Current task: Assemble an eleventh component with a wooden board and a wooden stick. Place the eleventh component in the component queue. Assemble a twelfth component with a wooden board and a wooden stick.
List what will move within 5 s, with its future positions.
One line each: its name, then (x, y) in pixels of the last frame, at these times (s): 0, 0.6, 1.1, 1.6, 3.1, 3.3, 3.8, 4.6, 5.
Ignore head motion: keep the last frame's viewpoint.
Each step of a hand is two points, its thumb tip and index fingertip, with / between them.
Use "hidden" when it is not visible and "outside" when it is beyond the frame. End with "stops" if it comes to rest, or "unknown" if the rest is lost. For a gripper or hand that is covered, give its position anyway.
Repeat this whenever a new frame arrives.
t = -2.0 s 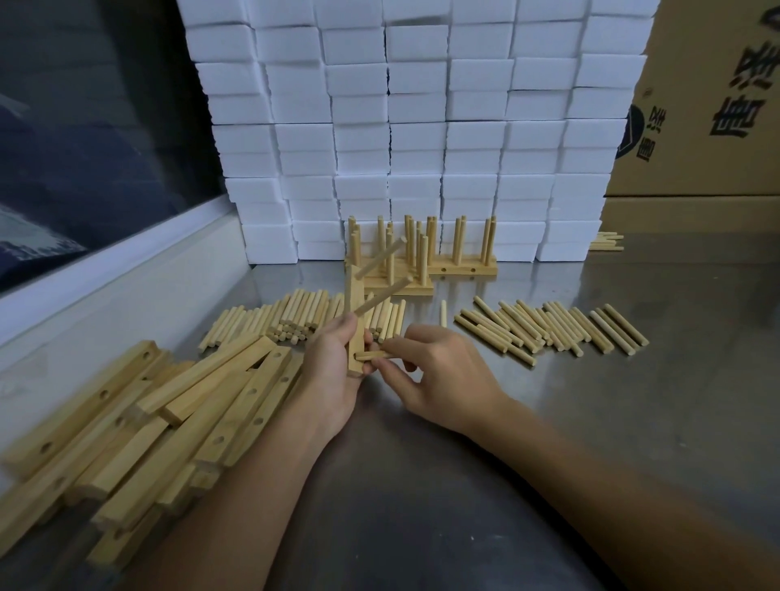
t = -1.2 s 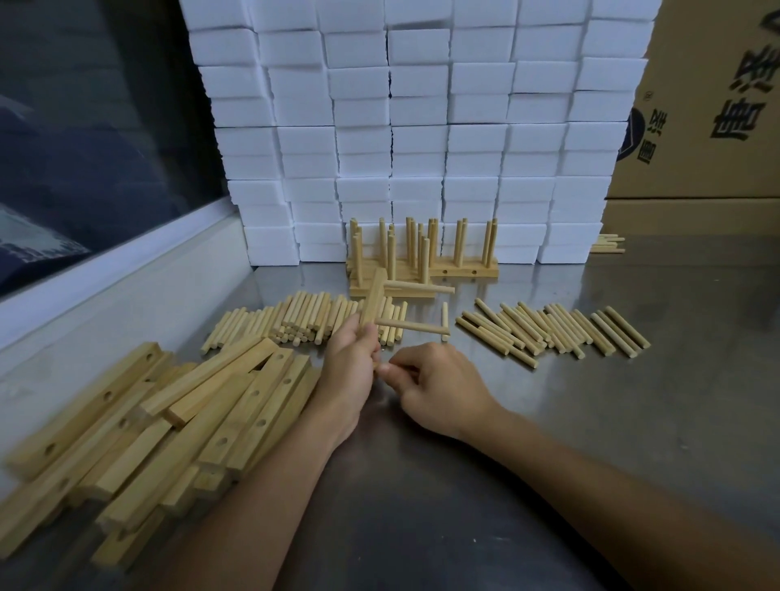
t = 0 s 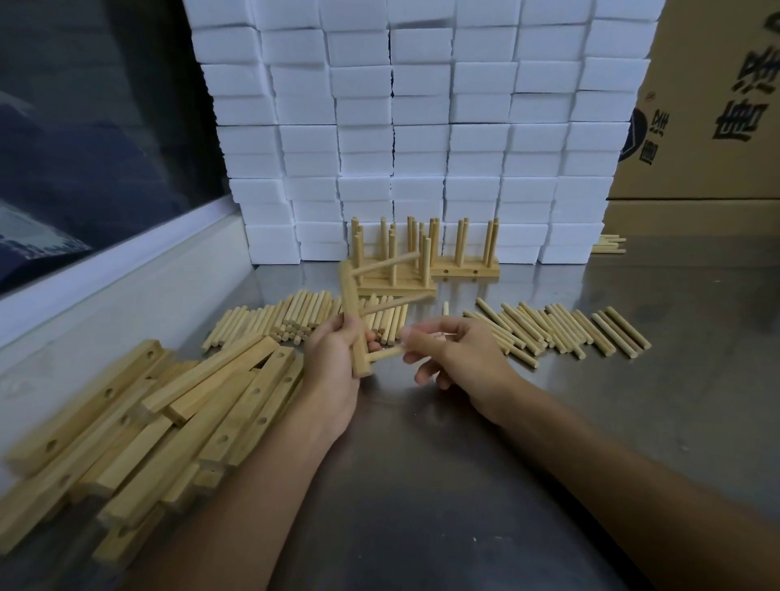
wooden board with two pegs fitted: (353, 317) (382, 292) (490, 282) (478, 276) (468, 277) stops
round wooden stick: (395, 351) (450, 288) (539, 249) (511, 245) (499, 249) stops
three-hole wooden board: hidden hidden hidden hidden hidden (299, 394) (284, 435) (294, 433) (352, 390)
left hand: (352, 317)/(366, 316) (366, 320)/(371, 319) (371, 326)/(379, 323) (369, 325)/(381, 324) (375, 332)/(388, 332) (385, 333)/(398, 332) (324, 365)/(309, 361) (309, 385)/(306, 362) (367, 340)/(349, 365)
right hand: (396, 333)/(401, 341) (423, 318)/(423, 325) (532, 288)/(527, 291) (517, 275)/(517, 276) (481, 282)/(482, 290) (466, 305)/(468, 313) (457, 312)/(461, 319) (464, 306)/(465, 315) (464, 307)/(465, 314)

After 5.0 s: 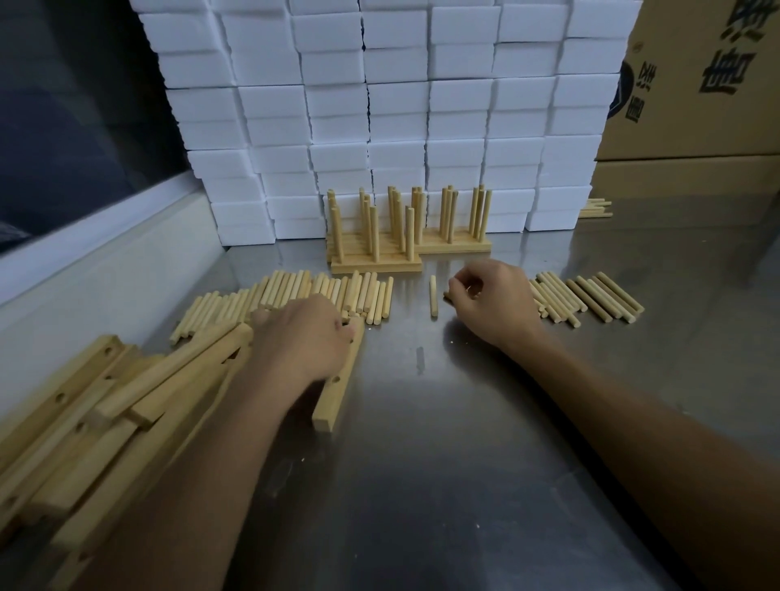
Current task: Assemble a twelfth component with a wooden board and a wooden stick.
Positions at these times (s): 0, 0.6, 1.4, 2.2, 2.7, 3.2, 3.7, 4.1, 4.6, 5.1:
three-hole wooden board: (339, 375) (384, 343) (373, 329) (361, 318) (366, 320) (371, 326) (374, 327) (379, 325) (381, 328) (385, 330)
round wooden stick: (434, 296) (420, 294) (435, 276) (430, 260) (427, 269) (418, 271) (407, 282) (413, 289) stops
left hand: (352, 321)/(333, 348) (402, 338)/(392, 342) (384, 296)/(387, 299) (349, 284)/(372, 304) (366, 287)/(383, 298) (386, 302)/(385, 279) (393, 310)/(378, 268) (390, 330)/(390, 270) (392, 331)/(387, 275) (399, 328)/(391, 274)
right hand: (453, 280)/(454, 288) (432, 297)/(440, 298) (442, 279)/(443, 274) (426, 264)/(429, 257) (425, 268)/(429, 273) (418, 271)/(426, 278) (412, 282)/(406, 281) (418, 287)/(423, 299) (407, 288)/(415, 285) (408, 289)/(413, 285)

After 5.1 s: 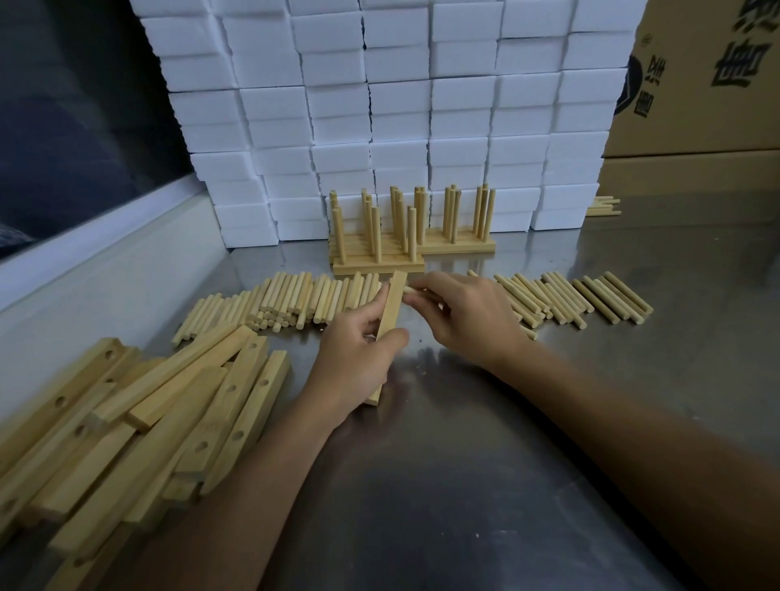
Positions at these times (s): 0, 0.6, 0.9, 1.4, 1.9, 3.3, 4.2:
three-hole wooden board: (385, 333) (377, 337) (376, 336) (348, 323) (338, 325) (335, 324) (342, 325)
round wooden stick: (417, 292) (426, 289) (415, 270) (352, 244) (334, 242) (343, 244) (367, 251)
round wooden stick: hidden hidden hidden hidden (427, 286) (431, 287) (356, 310)
left hand: (400, 330)/(392, 275) (389, 322)/(402, 304) (387, 320)/(393, 301) (347, 304)/(360, 299) (331, 293)/(346, 298) (330, 290)/(346, 297) (334, 296)/(357, 296)
right hand: (409, 290)/(413, 286) (410, 288)/(421, 276) (401, 291)/(403, 277) (438, 292)/(445, 290) (423, 291)/(424, 281) (401, 284)/(427, 291) (376, 303)/(359, 310)

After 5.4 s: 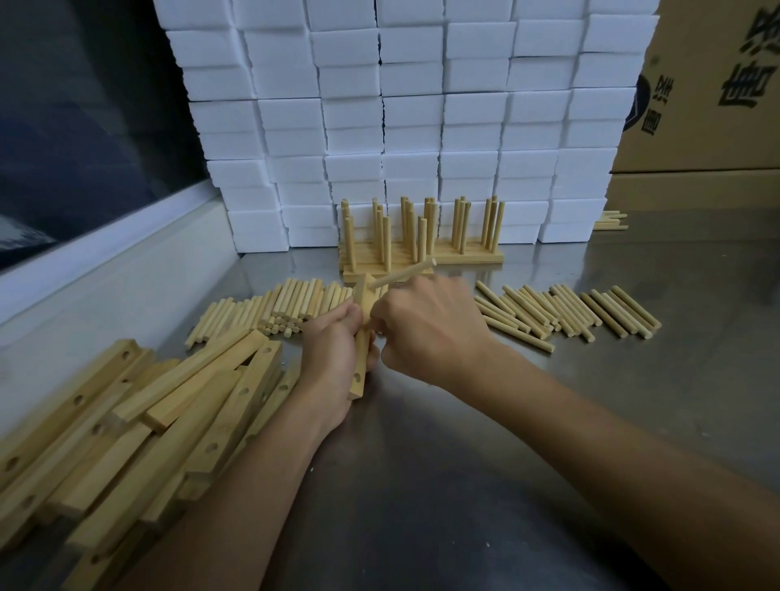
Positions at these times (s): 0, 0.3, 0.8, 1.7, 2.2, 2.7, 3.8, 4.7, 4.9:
round wooden stick: (402, 273) (396, 270) (376, 266) (374, 257) (375, 259) (371, 256) (354, 251) (372, 260) (375, 263)
round wooden stick: (372, 325) (368, 323) (373, 302) (370, 298) (372, 297) (370, 296) (358, 288) (376, 298) (376, 301)
round wooden stick: hidden hidden hidden hidden (490, 313) (463, 307) (379, 338) (379, 351) (377, 350)
left hand: (356, 309)/(370, 302) (353, 310)/(367, 306) (342, 301)/(365, 300) (339, 301)/(357, 298) (340, 301)/(356, 298) (337, 299)/(357, 296) (330, 299)/(354, 307) (343, 305)/(346, 295) (340, 304)/(337, 292)
right hand: (374, 328)/(380, 321) (371, 327)/(377, 320) (369, 290)/(377, 266) (468, 328)/(468, 312) (483, 321)/(484, 310) (440, 257)/(439, 275) (374, 335)/(375, 339) (364, 356)/(356, 362) (357, 356)/(369, 364)

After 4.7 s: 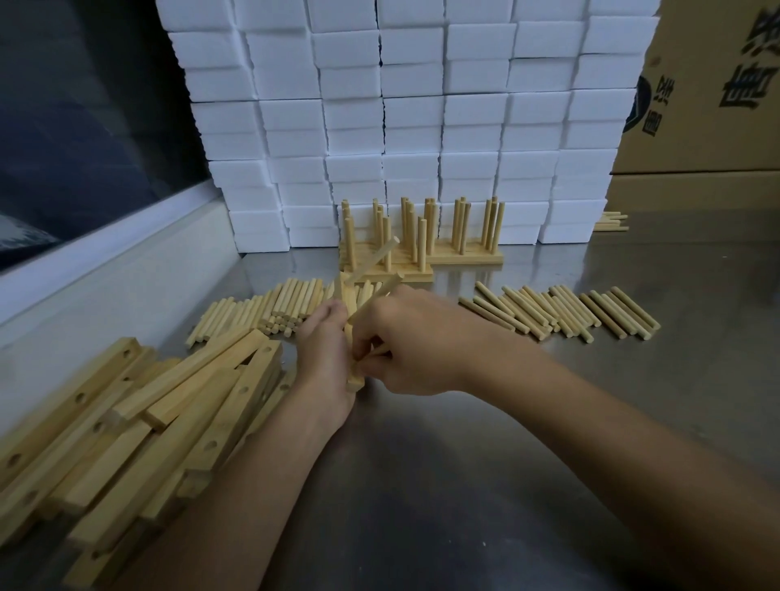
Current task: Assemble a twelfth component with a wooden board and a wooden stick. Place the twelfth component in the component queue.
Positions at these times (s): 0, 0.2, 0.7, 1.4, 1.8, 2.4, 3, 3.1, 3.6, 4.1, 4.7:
three-hole wooden board: (349, 333) (349, 333) (352, 332) (351, 331) (349, 332) (353, 329) (357, 316) (355, 313) (431, 266) (489, 259) (464, 265)
round wooden stick: (372, 261) (375, 263) (378, 261) (374, 259) (372, 261) (348, 251) (327, 254) (330, 253) (405, 214) (461, 226) (435, 233)
round wooden stick: (375, 299) (376, 301) (378, 303) (367, 303) (365, 305) (364, 284) (364, 272) (369, 269) (447, 228) (495, 230) (467, 234)
round wooden stick: (378, 351) (376, 350) (362, 363) (382, 337) (378, 342) (383, 317) (410, 290) (416, 289) (493, 241) (533, 232) (501, 234)
left hand: (343, 305)/(345, 295) (340, 304)/(337, 292) (348, 309)/(345, 295) (338, 305)/(362, 306) (336, 305)/(355, 301) (334, 304)/(360, 301) (352, 309)/(349, 294) (354, 307)/(349, 293) (365, 306)/(363, 302) (371, 305)/(380, 301) (370, 306)/(381, 302)
right hand: (363, 356)/(355, 362) (356, 355)/(368, 364) (358, 354)/(365, 347) (367, 337)/(375, 332) (360, 326)/(387, 345) (368, 333)/(369, 326) (394, 329)/(404, 319) (394, 338)/(398, 326) (471, 281)/(474, 280) (534, 268)/(533, 266) (507, 265)/(506, 262)

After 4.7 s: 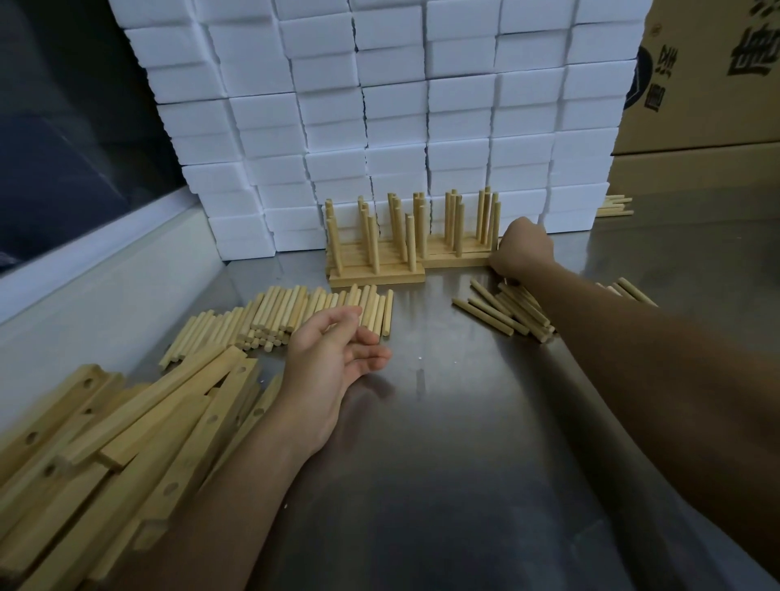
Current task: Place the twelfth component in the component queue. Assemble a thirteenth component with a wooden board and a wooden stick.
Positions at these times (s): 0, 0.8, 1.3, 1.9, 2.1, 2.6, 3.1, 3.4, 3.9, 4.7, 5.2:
three-hole wooden board: (250, 422) (250, 422) (250, 422) (263, 468) (296, 441) (318, 396) (324, 363) (320, 362) (328, 356) (352, 363) (350, 364)
round wooden stick: (483, 317) (483, 317) (483, 317) (483, 317) (483, 317) (483, 317) (483, 317) (470, 312) (464, 322) (449, 310) (438, 301)
left hand: (353, 315)/(365, 310) (357, 325)/(374, 322) (314, 324)/(313, 322) (345, 370)/(307, 367) (373, 362)/(339, 375) (357, 342)/(348, 349) (336, 309)/(341, 313) (333, 321)/(338, 315) (345, 320)/(350, 318) (382, 341)/(372, 299) (378, 340)/(371, 302)
right hand: (504, 259)/(503, 256) (492, 271)/(490, 276) (487, 287)/(489, 289) (489, 286)/(490, 287) (490, 286)/(490, 286) (494, 285)/(493, 285) (497, 290)/(494, 293) (485, 302)/(483, 301) (460, 314)/(467, 314) (420, 293)/(439, 304) (434, 298)/(451, 303)

